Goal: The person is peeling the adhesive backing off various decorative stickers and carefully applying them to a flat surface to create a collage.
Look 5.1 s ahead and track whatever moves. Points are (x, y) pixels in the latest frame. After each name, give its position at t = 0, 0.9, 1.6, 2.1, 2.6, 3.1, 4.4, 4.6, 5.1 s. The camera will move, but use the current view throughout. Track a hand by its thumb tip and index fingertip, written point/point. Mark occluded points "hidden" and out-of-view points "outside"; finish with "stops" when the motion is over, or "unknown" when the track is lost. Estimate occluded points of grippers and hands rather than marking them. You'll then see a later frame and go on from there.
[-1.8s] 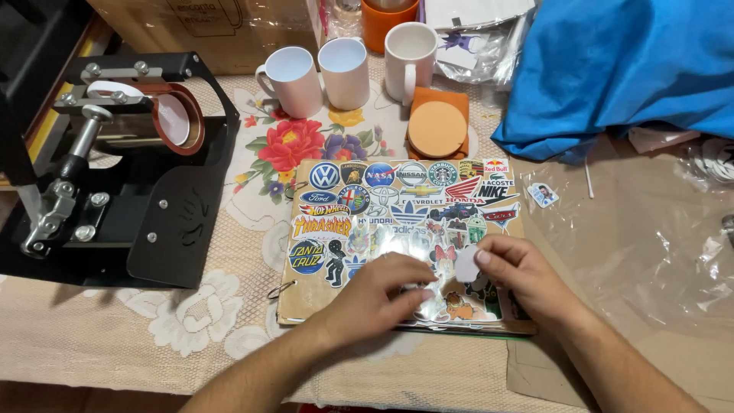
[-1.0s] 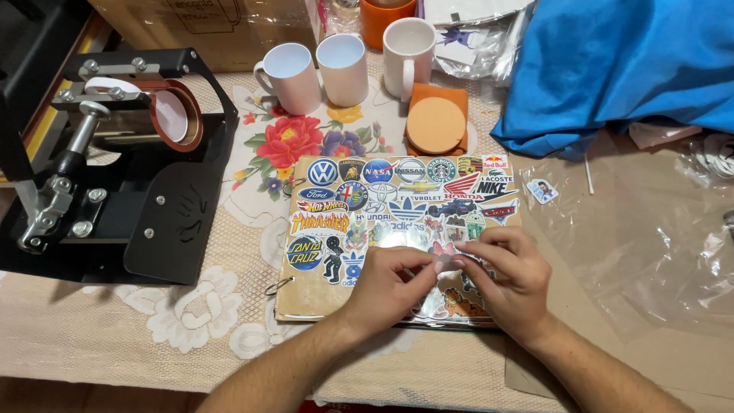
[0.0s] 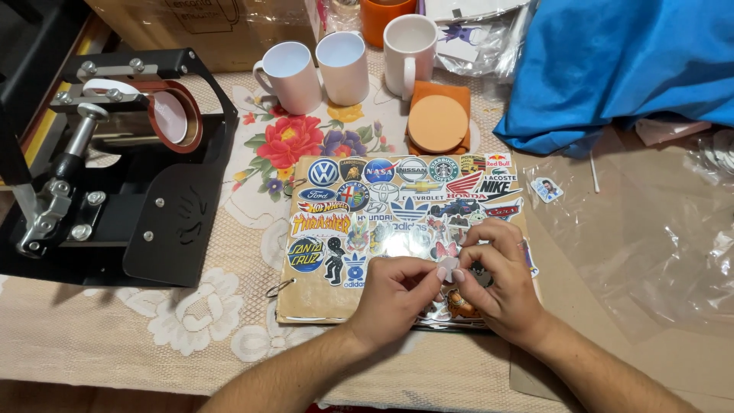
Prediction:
dark-haired anime head sticker: (447, 270) (450, 269) (439, 257) (450, 272) (650, 259) outside (471, 268) (458, 255) (435, 225)
clear plastic bag with small sticker: (585, 221) (585, 221) (585, 221) (585, 221) (585, 221) (595, 241) (402, 241) (406, 241) (401, 249)
left hand: (445, 271)/(450, 281) (443, 274)/(450, 274) (432, 263)/(444, 254) (442, 268)/(458, 274) (562, 316)/(582, 306) (670, 331)/(679, 309) (435, 306)/(458, 276) (473, 319)/(489, 282) (452, 318)/(487, 266)
right hand: (458, 269)/(461, 270) (459, 276)/(460, 270) (523, 237)/(507, 230) (483, 267)/(461, 259) (674, 258)/(672, 274) outside (480, 273)/(456, 259) (473, 267)/(453, 245) (443, 236)/(419, 245)

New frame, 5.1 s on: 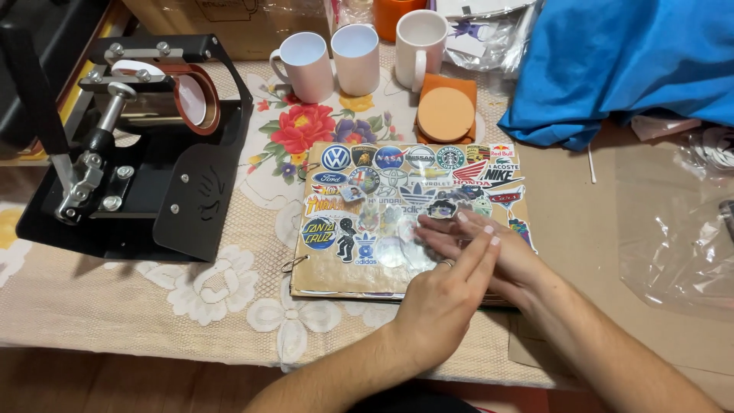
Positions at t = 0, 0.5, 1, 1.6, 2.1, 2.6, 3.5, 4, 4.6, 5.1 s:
dark-haired anime head sticker: (442, 210) (413, 209) (407, 209) hidden hidden (533, 172) stops
clear plastic bag with small sticker: (411, 229) (460, 249) (454, 239) (478, 202) (614, 216) (598, 225) (587, 216) stops
left hand: (459, 292)/(494, 243) (513, 350)/(560, 304) (392, 191)/(388, 174) (401, 187)/(401, 174) (524, 149)/(517, 131) (356, 166)/(359, 160) (311, 168)/(316, 162) stops
right hand: (452, 214)/(428, 225) (423, 201)/(412, 214) (416, 200)/(435, 233) (601, 138)/(532, 174) (725, 220)/(709, 238) (653, 199)/(666, 187) (378, 122)/(375, 116) (400, 98)/(395, 90) (360, 34)/(350, 28) (393, 64)/(394, 57)

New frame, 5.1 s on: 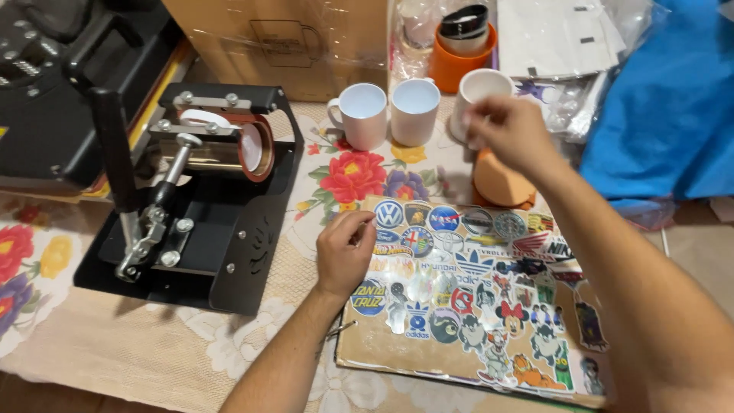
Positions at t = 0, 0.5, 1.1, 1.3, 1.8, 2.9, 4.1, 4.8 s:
Tasmanian Devil sticker: (470, 333) (470, 333) (470, 333) (470, 333) (470, 333) (461, 330) (498, 331) (496, 322)
left hand: (371, 222)/(376, 217) (469, 341)/(470, 329) (488, 406)/(495, 311) (487, 380)/(488, 292) (457, 312)/(468, 306) (472, 380)/(474, 283) (492, 340)/(495, 325) (484, 327)/(489, 315)
right hand: (462, 125)/(463, 118) (527, 347)/(526, 332) (517, 385)/(524, 349) (507, 346)/(507, 318) (499, 336)/(492, 314) (479, 328)/(479, 329) (504, 333)/(508, 327) (501, 336)/(517, 326)

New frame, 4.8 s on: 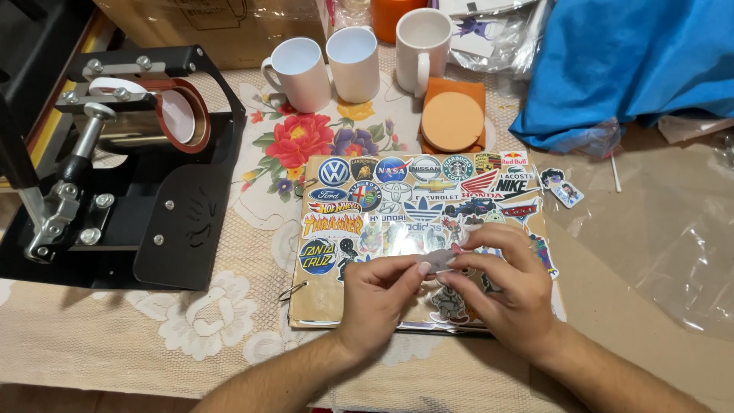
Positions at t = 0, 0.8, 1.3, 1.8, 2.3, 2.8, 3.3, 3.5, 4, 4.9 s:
Tasmanian Devil sticker: (437, 262) (439, 268) (436, 260) (440, 264) (430, 257) (433, 251) (395, 148) (385, 123) (382, 131) (382, 131)
left hand: (426, 268)/(433, 257) (432, 274)/(434, 269) (425, 266)/(428, 259) (432, 273)/(434, 267) (420, 262)/(424, 255) (421, 259)/(423, 250) (383, 153)/(387, 158) (375, 123)/(376, 126) (424, 257)/(423, 250) (438, 305)/(407, 227)
right hand: (442, 273)/(455, 261) (445, 269)/(447, 264) (447, 271)/(457, 252) (445, 264)/(453, 265) (470, 244)/(473, 249) (482, 255)/(512, 276) (534, 200)/(522, 190) (543, 204)/(524, 194) (462, 283)/(452, 257) (456, 267)/(452, 254)

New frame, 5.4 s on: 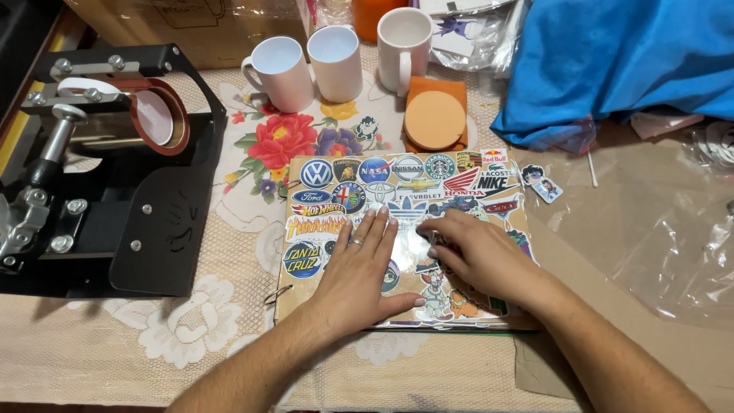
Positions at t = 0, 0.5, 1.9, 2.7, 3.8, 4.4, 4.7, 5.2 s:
black cartoon duck sticker: (427, 265) (427, 265) (422, 250) (431, 260) (410, 268) (407, 262) (409, 262) (405, 248)
left hand: (425, 301)/(394, 225) (424, 302)/(427, 250) (424, 303)/(401, 226) (406, 281)/(409, 248) (408, 271)/(414, 284) (402, 266)/(413, 268) (409, 268)/(415, 272) (389, 250)/(398, 253)
right hand: (432, 246)/(420, 227) (449, 273)/(446, 267) (423, 245)/(432, 241) (438, 256)/(447, 254) (434, 267)/(424, 260) (443, 273)/(425, 259) (437, 267)/(413, 259) (452, 251)/(451, 254)

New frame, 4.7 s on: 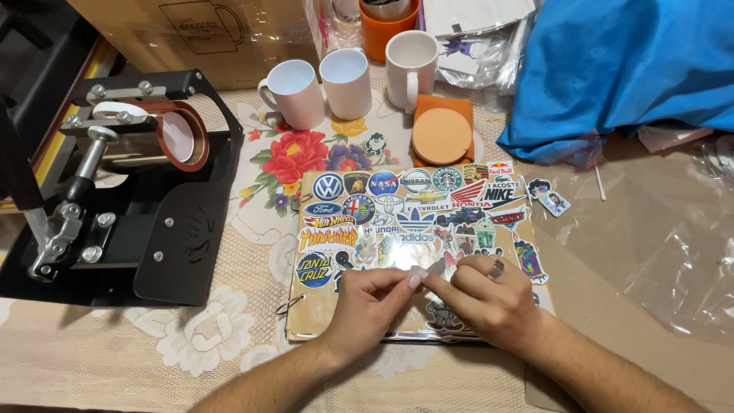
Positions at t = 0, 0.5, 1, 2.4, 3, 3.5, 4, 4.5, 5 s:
black cartoon duck sticker: (419, 273) (414, 259) (374, 159) (376, 143) stops
Bugs Bunny sticker: (443, 315) (443, 315) (443, 315) (443, 315) (443, 315) (443, 315) (443, 315) (444, 316) (428, 282)
left hand: (419, 279)/(425, 283) (398, 261)/(408, 264) (361, 154)/(370, 151) (437, 275)/(435, 255) (427, 269)/(427, 255) (432, 353)/(442, 250) (433, 353)/(439, 251) (433, 363)/(438, 252) (429, 284)/(426, 279)
right hand: (445, 278)/(422, 270) (460, 262)/(459, 266) (501, 204)/(497, 211) (460, 221)/(465, 242) (450, 254)/(443, 257) (446, 286)/(443, 279) (441, 298)/(454, 299) (446, 307)/(461, 309) (454, 278)/(456, 284)

